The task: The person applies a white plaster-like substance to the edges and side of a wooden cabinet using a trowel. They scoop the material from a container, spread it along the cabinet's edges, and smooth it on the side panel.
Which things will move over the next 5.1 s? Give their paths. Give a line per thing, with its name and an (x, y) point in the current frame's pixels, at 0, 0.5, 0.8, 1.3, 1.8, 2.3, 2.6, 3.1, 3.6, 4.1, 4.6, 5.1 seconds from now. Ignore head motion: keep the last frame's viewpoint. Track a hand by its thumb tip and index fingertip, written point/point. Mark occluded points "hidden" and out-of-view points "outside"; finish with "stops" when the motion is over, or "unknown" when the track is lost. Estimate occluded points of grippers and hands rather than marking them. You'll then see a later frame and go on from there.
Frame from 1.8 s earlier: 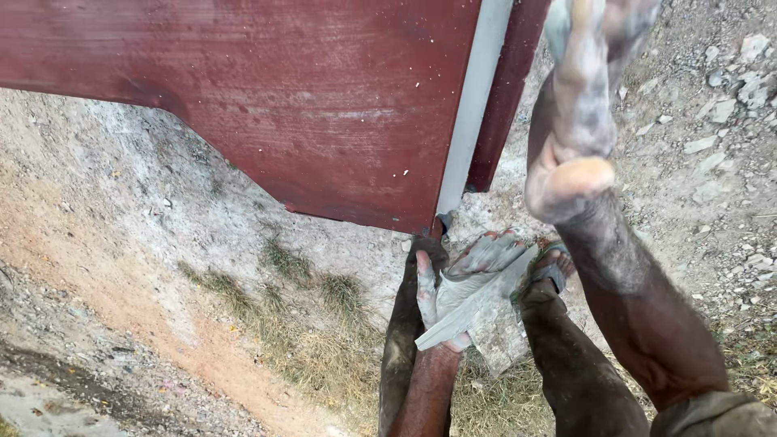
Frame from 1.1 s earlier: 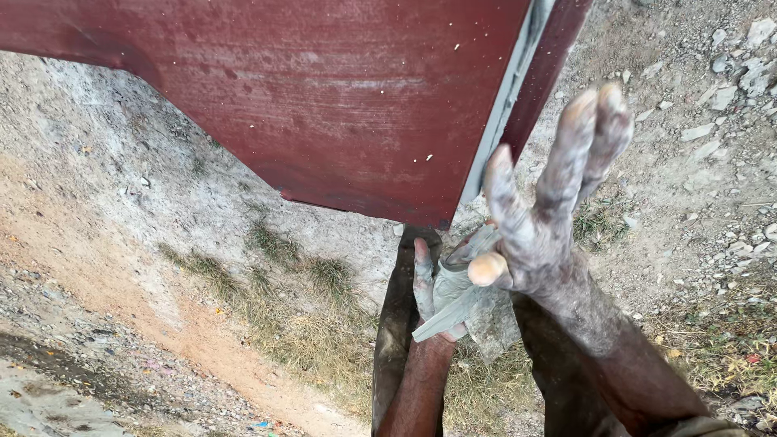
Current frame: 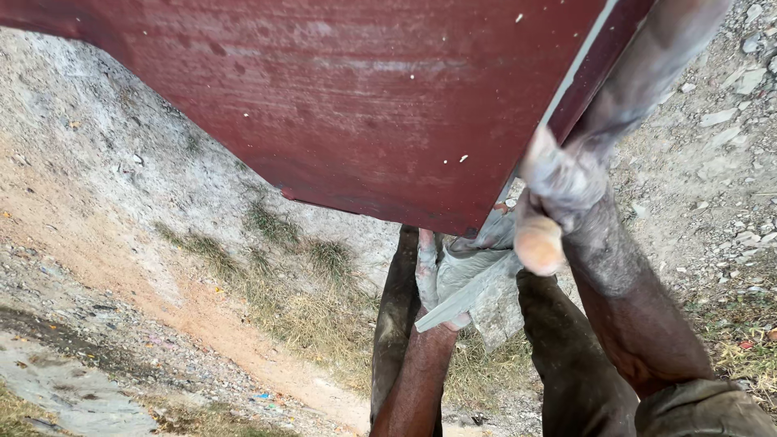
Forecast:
putty scraper with lump of white putty: (477, 295) (493, 286) (494, 281) (477, 293) (492, 284) (487, 286) (479, 299) (527, 312) (596, 428) outside outside outside
left hand: (419, 233)/(499, 221) (429, 224)/(514, 212) (429, 219)/(516, 205) (420, 227)/(500, 217) (430, 221)/(513, 207) (422, 225)/(508, 212) (426, 226)/(500, 221) (472, 232)/(558, 236) (532, 328)/(652, 373) (264, 381)/(408, 392) outside outside
right hand: (552, 237)/(542, 127) (595, 265)/(597, 130) (645, 118)/outside (532, 240)/(535, 128) (591, 228)/(623, 72) (559, 205)/(586, 65) (497, 234)/(505, 126) (674, 349)/(594, 263) outside unknown

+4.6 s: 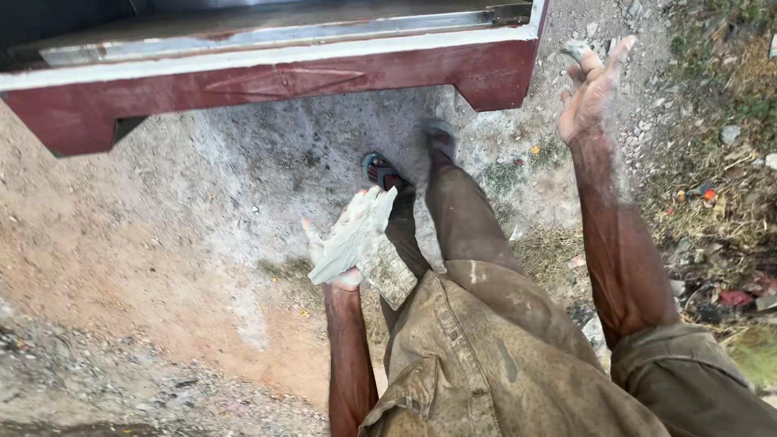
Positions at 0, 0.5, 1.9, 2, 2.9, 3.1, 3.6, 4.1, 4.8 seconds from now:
putty scraper with lump of white putty: (362, 245) (293, 191) (222, 148) (223, 146) (206, 134) (202, 136) (183, 130) (185, 130) (220, 145)
left hand: (297, 222)/(363, 195) (218, 150)/(306, 138) (153, 90)/(249, 98) (157, 87)/(253, 95) (142, 74)/(235, 78) (136, 76)/(229, 80) (105, 65)/(217, 75) (111, 58)/(215, 70) (154, 77)/(250, 91)
right hand: (639, 47)/(613, 49) (589, 73)/(549, 65) (536, 95)/(544, 93) (537, 96)/(546, 91) (511, 110)/(555, 86) (498, 114)/(543, 86) (445, 126)/(483, 85) (374, 119)/(409, 80) (544, 126)/(574, 99)

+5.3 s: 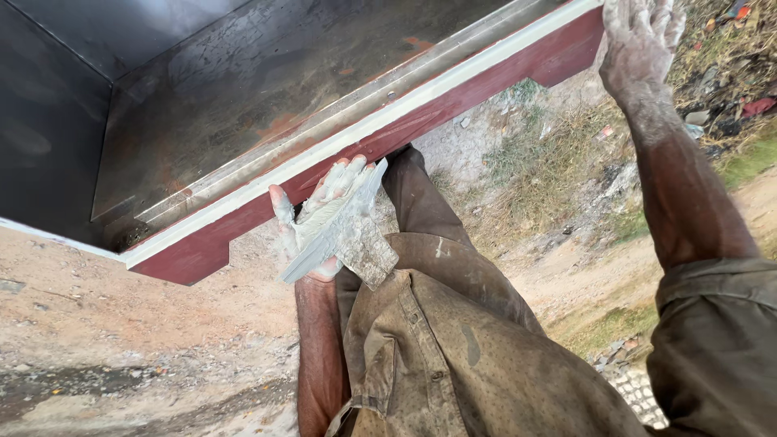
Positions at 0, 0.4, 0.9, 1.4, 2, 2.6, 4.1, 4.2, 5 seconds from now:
putty scraper with lump of white putty: (346, 227) (347, 232) (341, 230) (291, 254) (247, 276) (357, 245) (240, 306) (242, 305) (247, 305)
left hand: (264, 194)/(342, 163) (266, 196)/(343, 165) (259, 195)/(337, 162) (204, 217)/(285, 184) (148, 242)/(239, 206) (315, 197)/(356, 194) (155, 270)/(253, 249) (156, 270)/(254, 248) (176, 259)/(257, 248)
right hand: (622, 48)/outside (590, 32)/outside (553, 46)/outside (454, 109)/(492, 51) (372, 146)/(404, 90) (358, 253)/(337, 231) (480, 92)/(496, 92) (481, 94)/(497, 94) (470, 92)/(473, 91)

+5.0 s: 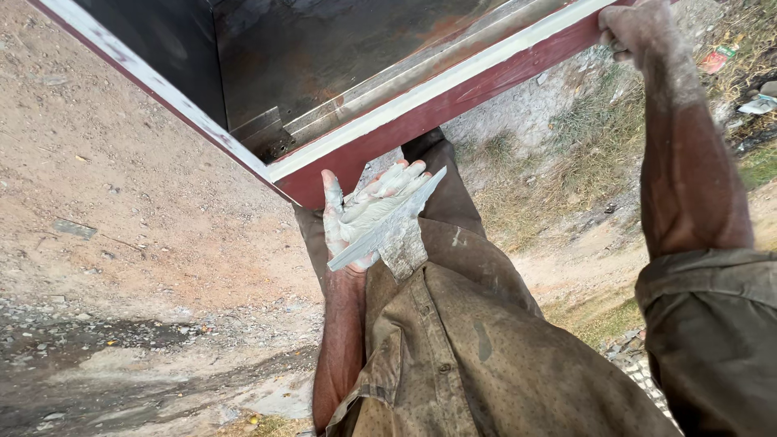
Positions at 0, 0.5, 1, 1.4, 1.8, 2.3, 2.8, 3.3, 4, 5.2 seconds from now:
putty scraper with lump of white putty: (390, 225) (354, 242) (323, 257) (322, 263) (334, 261) (353, 261) (352, 259) (338, 263) (268, 295) (315, 299)
left hand: (319, 174)/(404, 165) (282, 192)/(364, 181) (249, 208)/(328, 196) (249, 217)/(327, 202) (261, 216)/(340, 202) (288, 221)/(361, 205) (283, 216)/(356, 201) (270, 224)/(337, 208) (194, 261)/(265, 240) (287, 255)/(325, 244)
right hand: (603, 20)/(604, 20) (532, 65)/(589, 5) (454, 107)/(498, 47) (405, 133)/(439, 72) (508, 92)/(552, 40) (536, 62)/(560, 17) (569, 50)/(554, 9) (541, 44)/outside (410, 118)/(448, 65) (328, 316)/(319, 284)

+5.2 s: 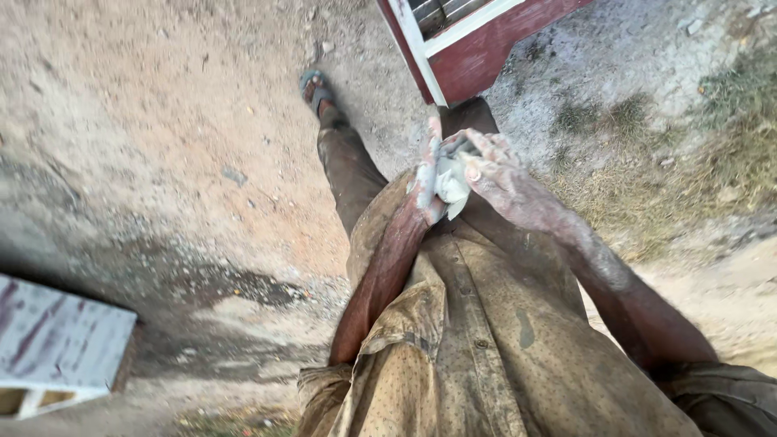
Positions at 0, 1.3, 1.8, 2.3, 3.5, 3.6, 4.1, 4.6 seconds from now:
putty scraper with lump of white putty: (452, 182) (293, 161) (259, 140) (274, 147) (239, 132) (241, 135) (256, 168) (226, 162)
left hand: (434, 130)/(466, 131) (249, 105)/(317, 116) (214, 83)/(287, 101) (239, 89)/(302, 108) (195, 70)/(274, 93) (200, 72)/(276, 96) (233, 103)/(290, 132) (208, 87)/(266, 130)

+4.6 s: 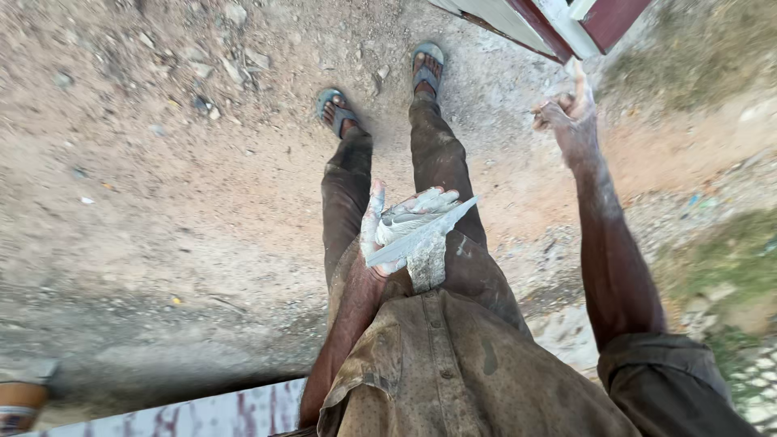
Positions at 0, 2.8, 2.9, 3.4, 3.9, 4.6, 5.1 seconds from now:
putty scraper with lump of white putty: (421, 238) (273, 97) (260, 94) (253, 81) (257, 82) (248, 86) (273, 89)
left hand: (369, 182)/(436, 188) outside/(309, 85) outside/(299, 84) outside/(291, 73) outside/(293, 77) outside/(286, 79) outside/(303, 83)
right hand: (543, 103)/(571, 65) (471, 97)/(472, 85) (455, 100)/(461, 90) (418, 80)/(437, 99) (453, 123)/(482, 106) (430, 67)/(454, 79) (478, 107)/(501, 96)

